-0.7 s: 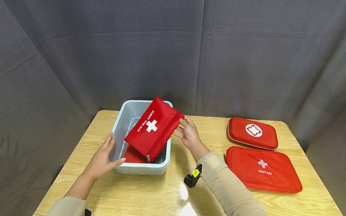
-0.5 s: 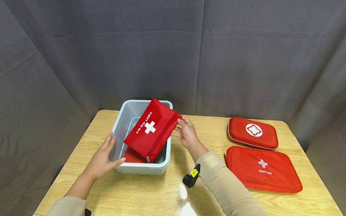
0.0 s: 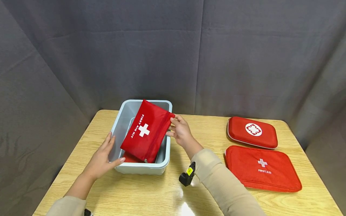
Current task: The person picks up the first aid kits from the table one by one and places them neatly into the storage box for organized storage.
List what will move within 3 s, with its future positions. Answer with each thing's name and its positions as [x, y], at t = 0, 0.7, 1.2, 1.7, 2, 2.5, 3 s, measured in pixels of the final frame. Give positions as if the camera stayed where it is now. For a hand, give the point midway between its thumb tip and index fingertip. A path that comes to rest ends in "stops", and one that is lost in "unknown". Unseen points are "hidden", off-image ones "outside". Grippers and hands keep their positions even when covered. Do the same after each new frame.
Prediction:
flat red first aid kit pouch: [147, 131] [146, 136] [143, 137] [143, 137] [141, 139] [139, 142] [138, 142]
right hand: [171, 117] [164, 118] [161, 118] [160, 118] [158, 119] [156, 121] [156, 121]

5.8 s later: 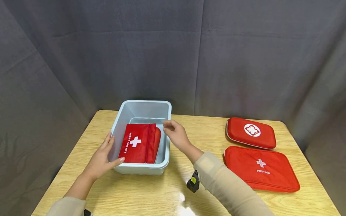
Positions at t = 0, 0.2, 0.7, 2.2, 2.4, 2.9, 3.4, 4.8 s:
right hand: [165, 125] [169, 125] [177, 128] [204, 137] [208, 139] [217, 144] [226, 148] [266, 164]

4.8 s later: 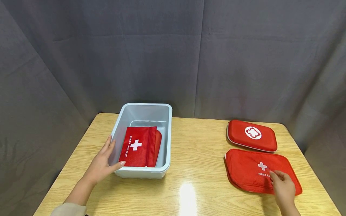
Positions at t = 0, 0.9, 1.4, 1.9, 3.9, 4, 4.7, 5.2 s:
large red soft first aid bag: [263, 172] [263, 172] [263, 172] [261, 171] hidden hidden [240, 151] [228, 143]

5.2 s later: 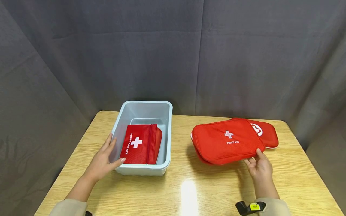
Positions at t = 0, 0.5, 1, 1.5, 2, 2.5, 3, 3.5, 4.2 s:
large red soft first aid bag: [228, 141] [222, 137] [213, 130] [199, 126] [192, 124] [182, 121] [175, 119] [167, 120] [158, 124]
right hand: [253, 143] [246, 138] [238, 131] [227, 126] [220, 122] [210, 116] [203, 112] [195, 110] [185, 111]

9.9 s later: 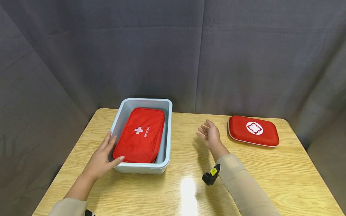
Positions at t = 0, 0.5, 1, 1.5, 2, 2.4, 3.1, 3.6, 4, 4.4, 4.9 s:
right hand: [205, 121] [217, 128] [228, 131] [238, 137] [247, 137] [248, 137] [246, 134] stops

